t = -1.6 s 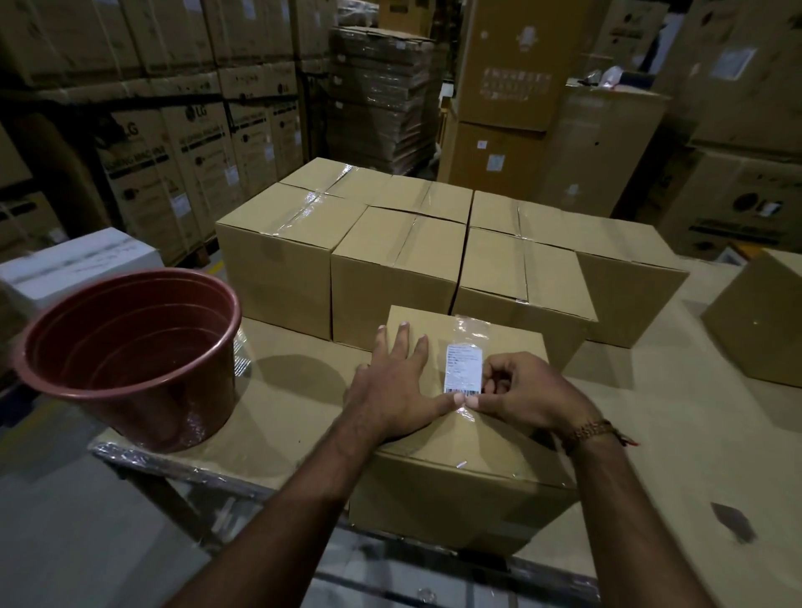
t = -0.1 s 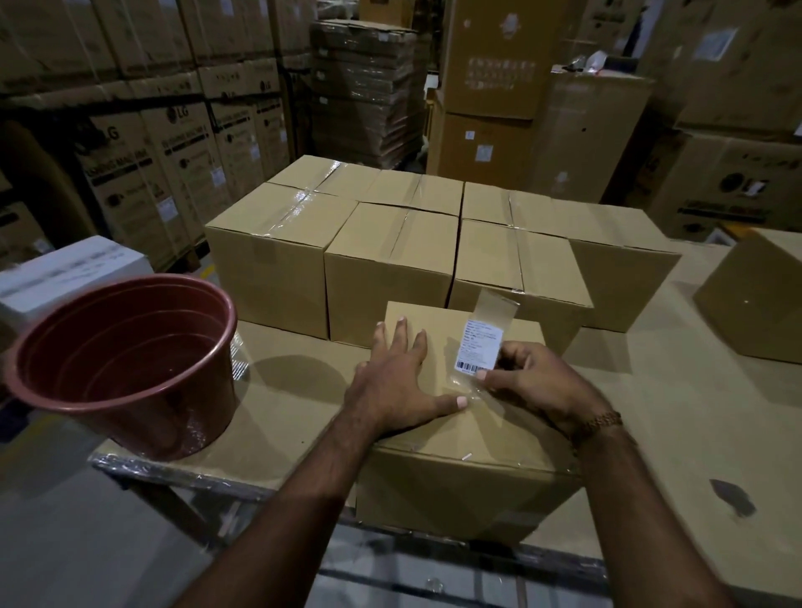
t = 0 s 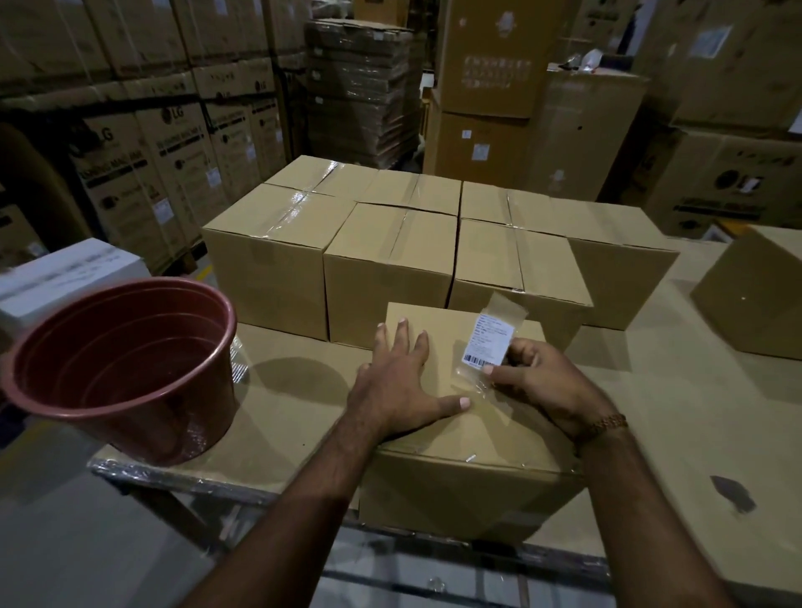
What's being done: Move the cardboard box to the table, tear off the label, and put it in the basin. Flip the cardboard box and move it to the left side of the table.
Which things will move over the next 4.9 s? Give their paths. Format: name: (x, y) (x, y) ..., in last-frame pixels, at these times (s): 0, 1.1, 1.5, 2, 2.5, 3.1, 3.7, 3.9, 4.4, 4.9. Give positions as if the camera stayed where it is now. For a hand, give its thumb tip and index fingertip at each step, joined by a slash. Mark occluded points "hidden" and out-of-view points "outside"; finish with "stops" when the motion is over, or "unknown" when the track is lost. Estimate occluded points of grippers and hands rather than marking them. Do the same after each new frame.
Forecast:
brown cardboard box: (466, 426) (466, 426) (466, 426) (466, 426) (466, 426) (466, 426) (466, 426) (466, 426) (491, 416) (545, 412)
white barcode label with tape: (487, 341) (481, 337) (365, 318) (98, 316) (59, 342) (78, 343) (84, 384) hidden hidden hidden
left hand: (468, 401)/(421, 326) (456, 369)/(411, 314) (328, 353)/(281, 283) (60, 319)/(56, 295) (52, 319)/(58, 296) (46, 316)/(55, 296) (99, 296)/(101, 272) (149, 300)/(149, 265) (309, 333)/(304, 295) (478, 405)/(447, 358)
right hand: (485, 372)/(477, 352) (493, 353)/(486, 359) (401, 335)/(393, 338) (185, 339)/(178, 339) (149, 357)/(150, 353) (151, 357)/(161, 349) (184, 312)/(189, 312) (255, 327)/(270, 325) (383, 388)/(426, 378) (648, 394)/(629, 396)

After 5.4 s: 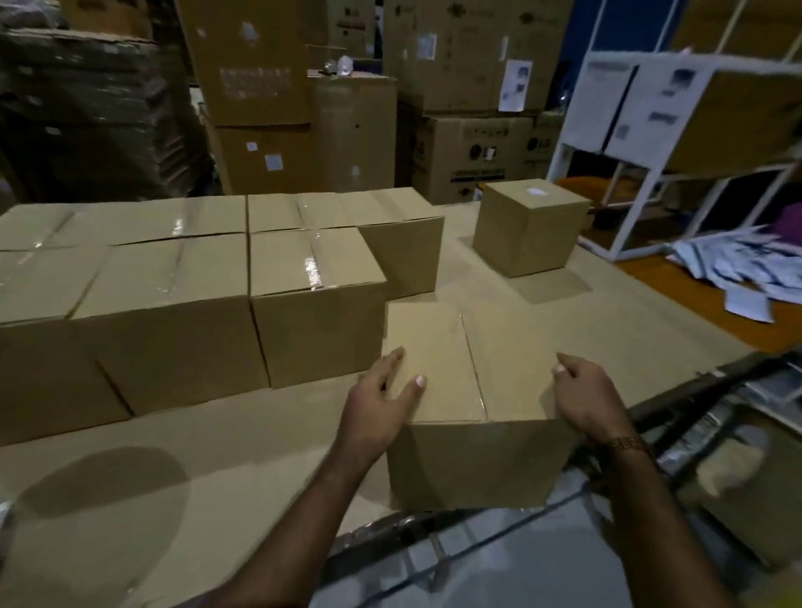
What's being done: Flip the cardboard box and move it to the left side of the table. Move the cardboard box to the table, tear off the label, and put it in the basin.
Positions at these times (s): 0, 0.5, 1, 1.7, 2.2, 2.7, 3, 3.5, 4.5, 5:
brown cardboard box: (476, 399) (485, 350) (469, 314) (440, 286) (426, 279) (427, 276) stops
brown cardboard box: (529, 226) (529, 226) (529, 226) (529, 226) (529, 226) (529, 226) (529, 226) (529, 226) (544, 223) (577, 249)
white barcode label with tape: (536, 192) (536, 192) (536, 192) (536, 192) (536, 192) (536, 192) (536, 192) (536, 192) (555, 193) (588, 214)
left hand: (420, 375)/(397, 344) (446, 321)/(423, 301) (439, 286)/(426, 277) (436, 270)/(386, 254) (405, 291)/(380, 256) (394, 291)/(381, 262) (397, 259)/(399, 230) (503, 210)/(492, 194) (542, 209)/(519, 202) (559, 213)/(545, 219)
right hand: (562, 367)/(559, 356) (562, 318)/(554, 313) (535, 272)/(527, 271) (495, 245)/(487, 246) (479, 241)/(472, 243) (478, 242)/(472, 244) (476, 243)/(471, 244) (535, 224)/(531, 227) (577, 203)/(590, 192) (618, 210)/(619, 216)

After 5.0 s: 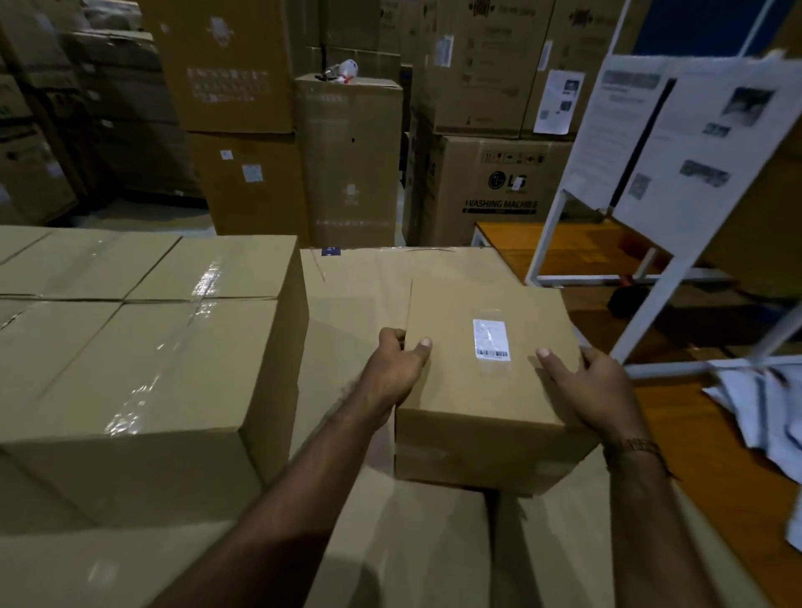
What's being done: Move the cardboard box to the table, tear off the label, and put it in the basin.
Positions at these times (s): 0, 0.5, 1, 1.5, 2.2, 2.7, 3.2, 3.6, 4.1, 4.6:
brown cardboard box: (491, 382) (443, 561) outside outside outside outside stops
white barcode label with tape: (491, 340) (417, 549) outside hidden outside outside outside outside outside outside
left hand: (425, 335)/(411, 337) (306, 531)/(300, 494) outside unknown
right hand: (545, 346)/(562, 348) (526, 600)/(562, 562) outside outside outside outside outside outside outside outside

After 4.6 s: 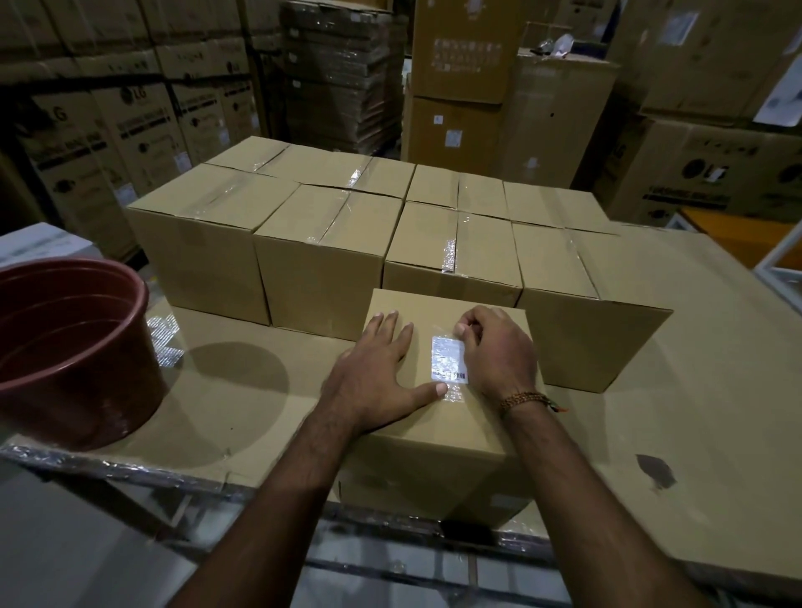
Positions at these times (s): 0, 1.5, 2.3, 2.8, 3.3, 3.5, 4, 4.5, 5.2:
white barcode label with tape: (449, 360) (456, 352) (459, 350) (458, 347) (452, 341) (465, 334) (453, 330) (310, 295) (35, 285)
left hand: (446, 381)/(410, 314) (447, 382)/(409, 313) (446, 382)/(409, 314) (449, 387)/(408, 315) (448, 386)/(409, 315) (448, 386)/(409, 314) (445, 376)/(407, 307) (244, 309)/(220, 269) outside
right hand: (466, 323)/(463, 329) (451, 381)/(463, 380) (457, 373)/(464, 373) (459, 372)/(457, 364) (459, 362)/(463, 366) (470, 357)/(466, 351) (457, 352)/(457, 353) (320, 318)/(319, 301) (55, 300)/(39, 292)

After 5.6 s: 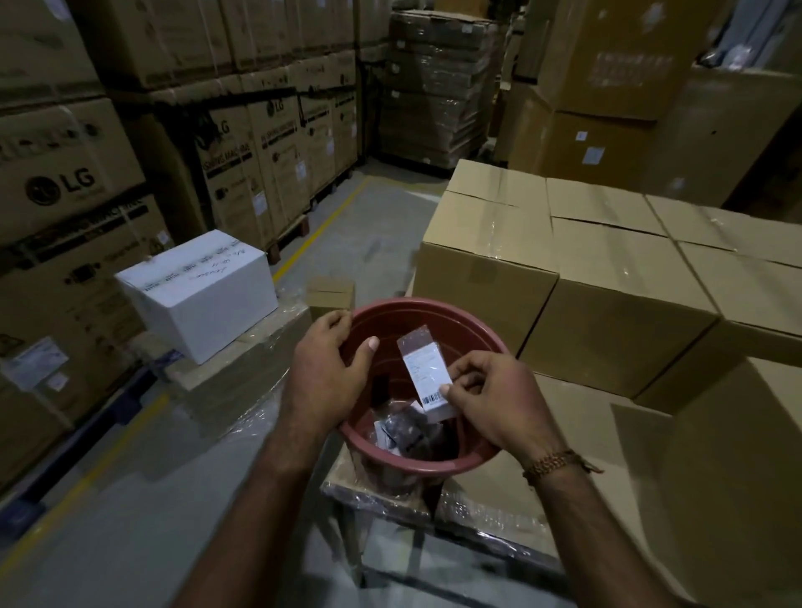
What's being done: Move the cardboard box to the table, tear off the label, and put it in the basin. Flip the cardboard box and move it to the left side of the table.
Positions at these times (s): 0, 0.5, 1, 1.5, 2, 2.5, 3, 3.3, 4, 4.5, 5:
brown cardboard box: (742, 483) (742, 483) (742, 483) (742, 483) outside outside outside outside outside outside outside
white barcode label with tape: (429, 375) (408, 390) (392, 434) hidden hidden hidden hidden hidden hidden hidden hidden
left hand: (370, 333)/(347, 306) (358, 336)/(338, 303) (361, 335)/(343, 304) (472, 341)/(449, 309) (763, 431)/(701, 384) outside/(790, 450) outside outside outside outside outside
right hand: (443, 389)/(450, 384) (420, 396)/(430, 395) (427, 369)/(439, 357) (528, 358)/(528, 362) outside outside outside outside outside outside outside

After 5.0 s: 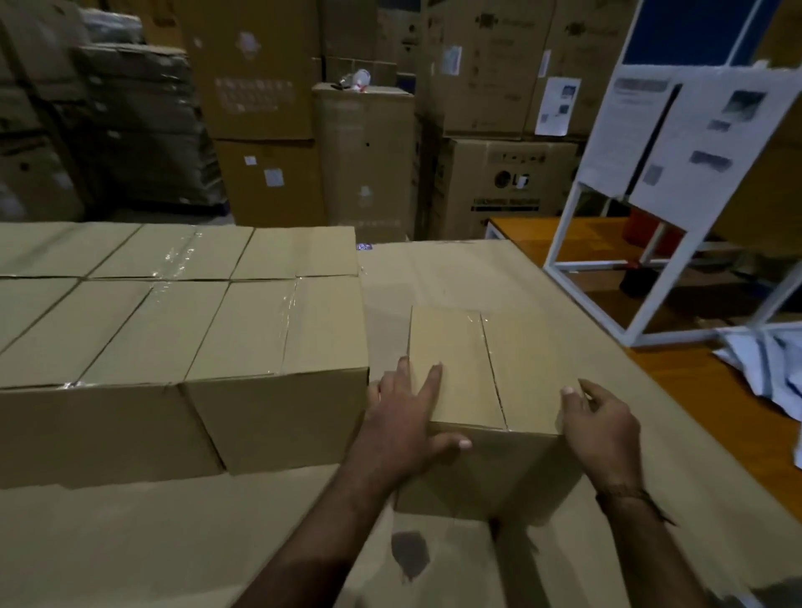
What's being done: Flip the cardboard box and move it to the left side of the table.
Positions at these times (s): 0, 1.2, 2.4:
brown cardboard box: (489, 411) (433, 274) (419, 270)
left hand: (470, 439)/(439, 357) (378, 295)/(347, 262) (379, 291)/(361, 265)
right hand: (571, 386)/(582, 382) (470, 258)/(473, 261) (452, 254)/(459, 260)

